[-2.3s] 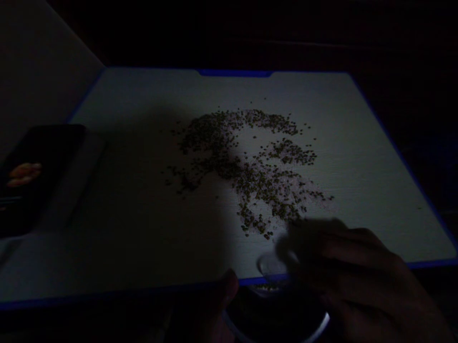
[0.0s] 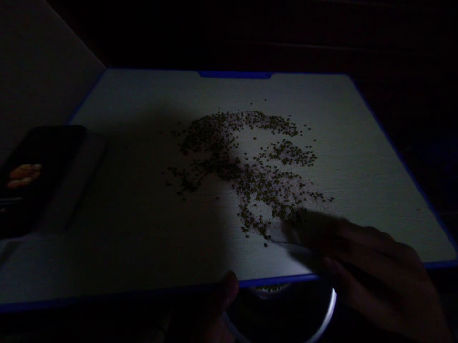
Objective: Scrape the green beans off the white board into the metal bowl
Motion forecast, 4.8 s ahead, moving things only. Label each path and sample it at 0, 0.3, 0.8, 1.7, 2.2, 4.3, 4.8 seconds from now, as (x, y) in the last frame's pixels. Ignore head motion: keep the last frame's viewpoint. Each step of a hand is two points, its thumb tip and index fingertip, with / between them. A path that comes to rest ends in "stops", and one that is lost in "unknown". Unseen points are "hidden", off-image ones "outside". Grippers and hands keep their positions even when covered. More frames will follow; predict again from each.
clear plastic scraper: (286, 236) (285, 232) (284, 230) (291, 223) (285, 240) (244, 255) (262, 267)
left hand: (221, 276)/(232, 247) (215, 275)/(223, 250) (217, 274)/(218, 245) (219, 275)/(232, 245) (215, 272)/(226, 249) unknown
right hand: (325, 256)/(311, 252) (322, 250)/(307, 247) (317, 250)/(303, 247) (325, 249)/(313, 237) (322, 257)/(308, 261) (273, 272)/(262, 260) (307, 278)/(291, 280)

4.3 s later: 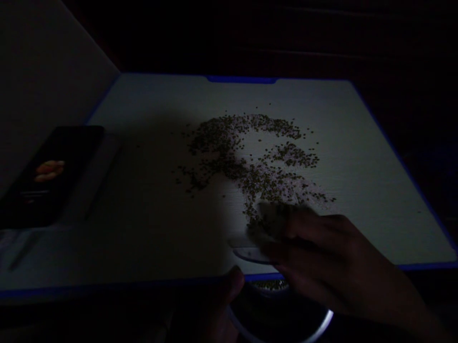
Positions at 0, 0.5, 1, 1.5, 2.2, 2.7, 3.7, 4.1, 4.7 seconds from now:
metal bowl: hidden (281, 309) (282, 308) (282, 307) (283, 309) (283, 308) (272, 309) stops
clear plastic scraper: (249, 250) (266, 262) (287, 229) (277, 244) (281, 262) (273, 234) (258, 230) (260, 248) (261, 263)
right hand: (277, 265)/(266, 254) (308, 272)/(294, 274) (319, 247)/(321, 256) (316, 263)/(309, 260) (330, 282)/(314, 275) (317, 257)/(316, 268) (289, 249)/(286, 254) (300, 266)/(286, 263) (309, 290)/(297, 288)

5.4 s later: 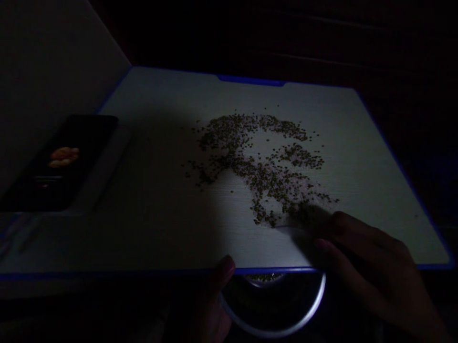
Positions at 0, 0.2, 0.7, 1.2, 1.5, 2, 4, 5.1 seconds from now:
clear plastic scraper: (291, 223) (294, 219) (290, 221) (290, 224) (285, 237) (279, 259) (282, 235) (287, 225)
left hand: (226, 258)/(221, 248) (225, 258)/(221, 246) (226, 258)/(219, 253) (224, 258)/(223, 244) (227, 257)/(225, 258) (227, 257)/(226, 260) (227, 259)/(222, 257) (227, 257)/(222, 237)
right hand: (318, 243)/(310, 245) (322, 236)/(314, 240) (320, 241)/(309, 241) (322, 245)/(309, 236) (320, 259)/(305, 246) (326, 279)/(305, 270) (322, 255)/(306, 249) (318, 246)/(309, 252)

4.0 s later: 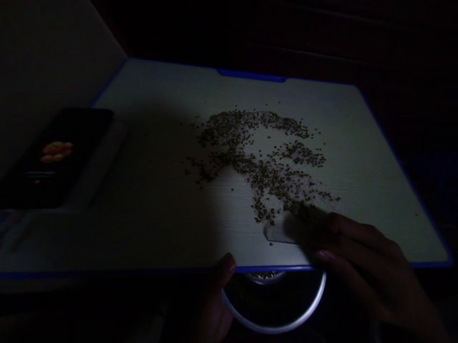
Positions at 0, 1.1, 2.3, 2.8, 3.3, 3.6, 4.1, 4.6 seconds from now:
clear plastic scraper: (283, 233) (288, 223) (291, 218) (288, 227) (301, 219) (283, 233) (275, 254) (309, 247)
left hand: (227, 257)/(222, 255) (227, 256)/(222, 235) (227, 255)/(225, 251) (226, 255)/(226, 230) unknown
right hand: (324, 254)/(307, 247) (320, 245)/(311, 250) (323, 241)/(317, 247) (319, 245)/(306, 244) (337, 240)/(334, 249) (324, 255)/(313, 252) (317, 280)/(309, 278) (367, 281)/(353, 277)

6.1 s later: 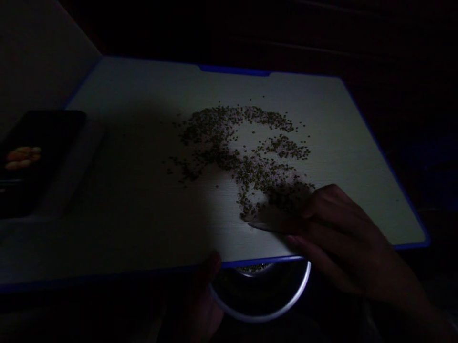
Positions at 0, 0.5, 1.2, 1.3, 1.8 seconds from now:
clear plastic scraper: (265, 220) (274, 233) (273, 240) (271, 246) (280, 242)
right hand: (291, 235)/(288, 238) (309, 244)/(303, 245) (312, 247)/(305, 253) (313, 254)/(306, 262) (327, 258)/(317, 263)

